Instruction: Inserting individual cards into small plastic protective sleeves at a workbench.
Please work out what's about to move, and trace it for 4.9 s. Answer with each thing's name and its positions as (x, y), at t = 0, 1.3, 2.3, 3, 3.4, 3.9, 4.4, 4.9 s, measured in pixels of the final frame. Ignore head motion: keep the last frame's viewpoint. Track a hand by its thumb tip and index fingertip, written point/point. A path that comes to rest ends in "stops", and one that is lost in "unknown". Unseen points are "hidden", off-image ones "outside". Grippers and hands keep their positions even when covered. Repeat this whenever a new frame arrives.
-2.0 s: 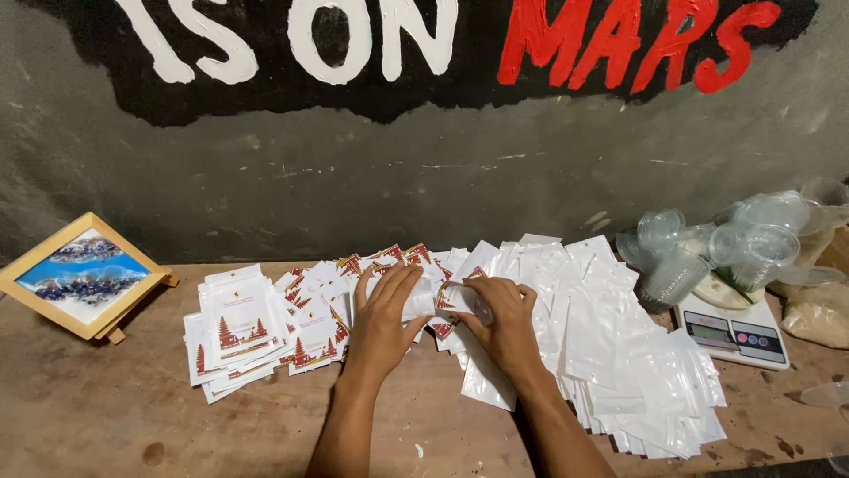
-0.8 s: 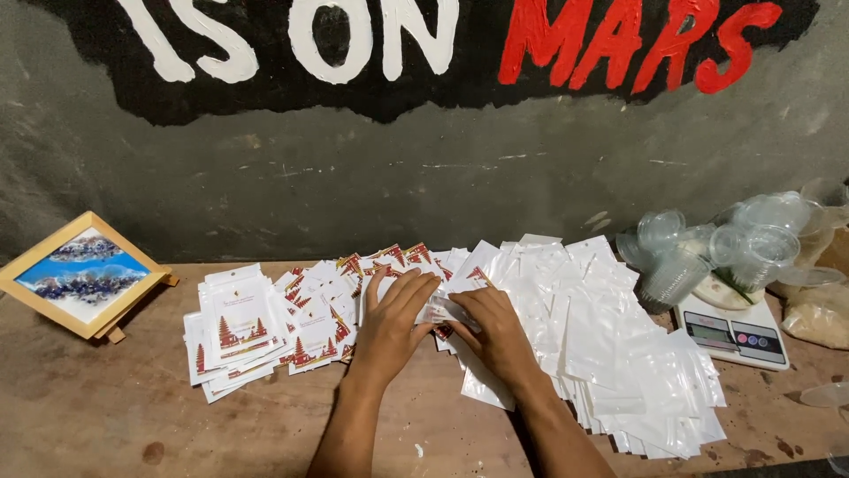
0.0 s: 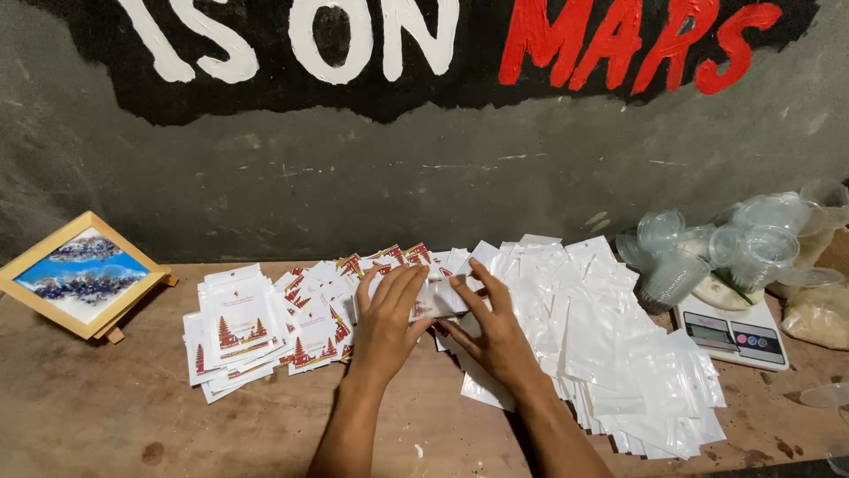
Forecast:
white plastic zip sleeve: (411, 297) (419, 302) (438, 308) (435, 295) (449, 290) (442, 317) (442, 331) (448, 337)
white card with red temple print: (424, 297) (416, 302) (434, 306) (435, 298) (446, 298) (443, 325) (442, 337) (448, 345)
left hand: (430, 323)/(428, 269) (443, 331)/(431, 263) (449, 337)/(448, 283) (467, 345)/(411, 262) (445, 305)/(430, 271) (443, 296)/(437, 278) (447, 309)/(454, 300) (436, 304)/(446, 305)
right hand: (445, 322)/(451, 278) (455, 303)/(449, 290) (447, 318)/(458, 320) (485, 281)/(452, 298) (474, 287)/(465, 300) (461, 296)/(451, 305) (446, 306)/(448, 294) (454, 300)/(450, 303)

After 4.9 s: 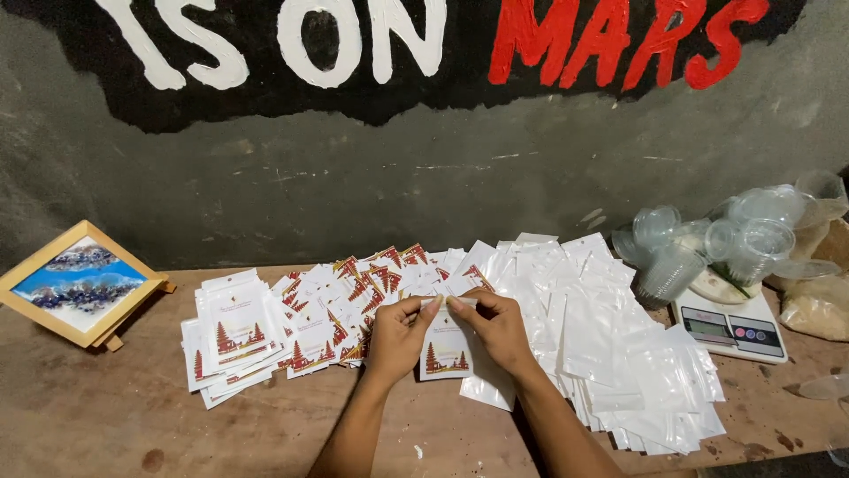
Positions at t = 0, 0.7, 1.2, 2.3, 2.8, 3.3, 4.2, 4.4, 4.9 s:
white plastic zip sleeve: (444, 337) (450, 326) (370, 278) (235, 319) stops
white card with red temple print: (444, 345) (450, 334) (371, 287) (237, 328) stops
white plastic zip sleeve: (488, 376) (488, 376) (488, 376) (488, 376) (488, 376) (479, 338) (448, 305) (446, 311) (427, 298)
left hand: (432, 305)/(442, 306) (448, 317)/(438, 280) (368, 296)/(340, 253) (381, 279)/(374, 260) (488, 376)/(470, 324) (487, 342)/(455, 303) (448, 305)/(440, 297) (450, 310)/(439, 292) (423, 298)/(380, 263)
right hand: (449, 300)/(446, 304) (476, 280)/(464, 314) (465, 293)/(475, 261) (510, 286)/(504, 264) (471, 322)/(495, 308) (475, 306)/(479, 303) (464, 303)/(470, 288) (474, 291)/(473, 275) (462, 306)/(460, 311)

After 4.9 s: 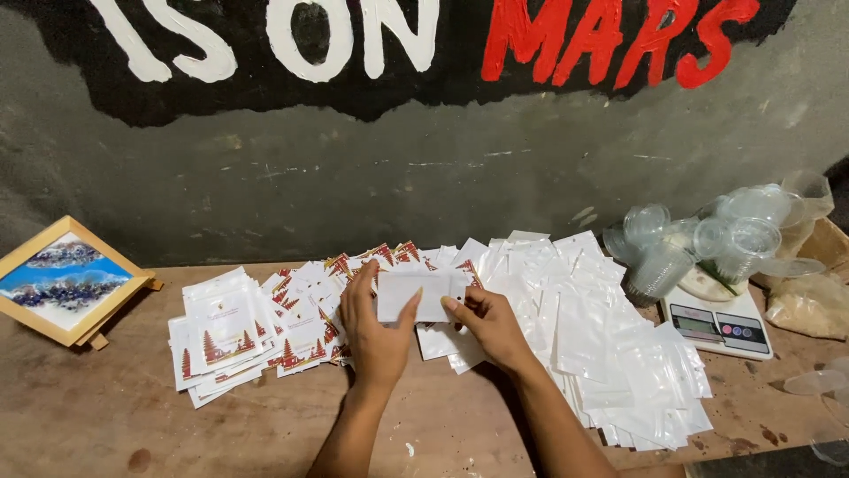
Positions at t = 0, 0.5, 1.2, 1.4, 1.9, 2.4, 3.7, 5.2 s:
white plastic zip sleeve: (419, 296) (421, 302) (420, 308) (419, 309) (402, 299) stops
white card with red temple print: (466, 276) (466, 276) (466, 276) (466, 276) (466, 276) (452, 286) (458, 297) (448, 303)
left hand: (415, 296)/(371, 261) (442, 338)/(437, 282) (432, 332)/(438, 291) (431, 330)/(439, 293) (430, 315)/(402, 268) (427, 318)/(412, 276) (430, 321)/(417, 275) (424, 322)/(420, 277)
right hand: (454, 304)/(452, 309) (435, 314)/(460, 324) (431, 322)/(443, 323) (432, 327)/(435, 290) (473, 293)/(467, 266) (467, 301)/(460, 292) (459, 321)/(465, 305) (443, 317)/(438, 299)

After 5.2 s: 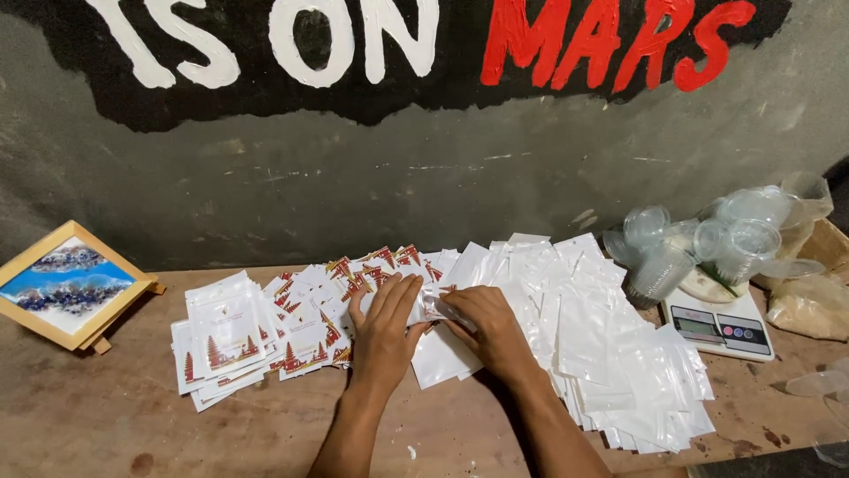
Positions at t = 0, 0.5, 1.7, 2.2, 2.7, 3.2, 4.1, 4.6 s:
white plastic zip sleeve: (405, 304) (407, 306) (410, 305) (415, 308) (421, 314) (425, 321) (429, 324) (427, 313)
white card with red temple print: (448, 305) (442, 309) (425, 305) (416, 309) (421, 314) (424, 321) (427, 324) (428, 315)
left hand: (425, 325)/(421, 280) (430, 331)/(431, 284) (432, 328)/(418, 277) (435, 331)/(430, 278) (445, 339)/(446, 291) (447, 346)/(455, 301) (453, 351)/(463, 310) (460, 341)/(424, 277)
right hand: (444, 319)/(439, 301) (450, 331)/(442, 298) (455, 325)/(440, 276) (451, 309)/(442, 292) (444, 315)/(441, 306) (447, 320)/(440, 312) (460, 329)/(449, 328) (457, 295)/(458, 324)

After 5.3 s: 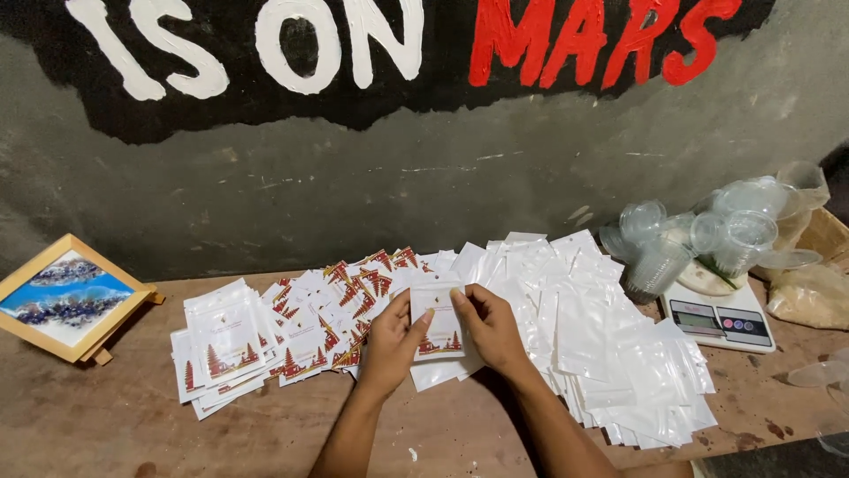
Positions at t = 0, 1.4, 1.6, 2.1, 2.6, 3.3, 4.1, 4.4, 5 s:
white plastic zip sleeve: (436, 319) (437, 347) (438, 345) (436, 347) (438, 344) (437, 321) (306, 293) (214, 313) (231, 321)
white card with red temple print: (436, 328) (439, 353) (439, 353) (437, 356) (440, 352) (438, 329) (308, 301) (216, 322) (224, 331)
left hand: (431, 312)/(430, 285) (435, 309)/(443, 318) (426, 307)/(440, 325) (417, 305)/(440, 310) (417, 303)/(427, 294) (422, 310)/(421, 286) (342, 290)/(264, 270) (245, 298)/(170, 294) (270, 288)/(208, 262)
right hand: (455, 293)/(461, 317) (440, 306)/(435, 311) (443, 302)/(434, 314) (452, 301)/(447, 330) (457, 297)/(457, 332) (459, 287)/(444, 297) (432, 316)/(435, 291) (429, 322)/(430, 296) (422, 327)/(427, 322)

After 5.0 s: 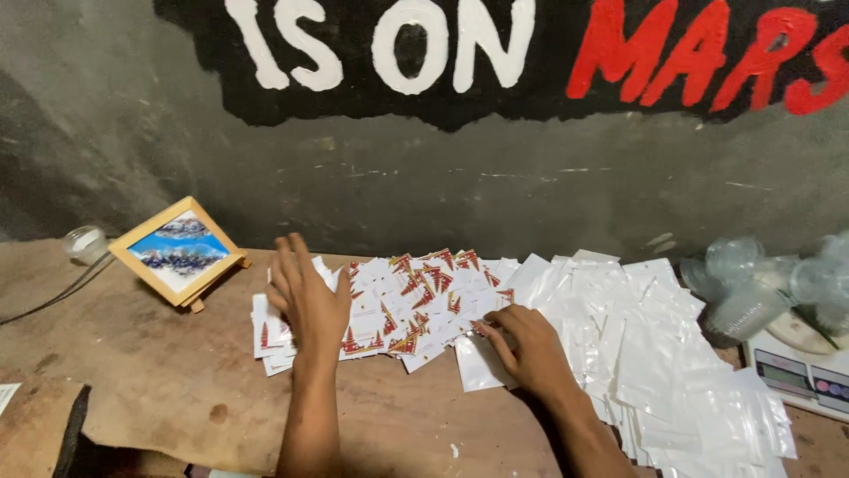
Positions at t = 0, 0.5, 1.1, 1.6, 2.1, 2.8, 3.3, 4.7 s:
white plastic zip sleeve: (486, 361) (486, 361) (510, 355) (540, 340) (551, 298) (518, 306) (490, 283) (474, 311)
left hand: (343, 268)/(295, 236) (494, 314)/(501, 297) (503, 340)/(503, 307) (515, 365)/(507, 318) (506, 335)/(499, 298) (486, 321)/(496, 304) (467, 305)/(470, 296) (508, 349)/(500, 289)
right hand: (480, 329)/(485, 325) (536, 301)/(539, 294) (499, 351)/(531, 331) (535, 314)/(542, 295) (570, 296)/(575, 281) (518, 312)/(548, 285) (532, 313)/(542, 297) (499, 318)/(501, 308)

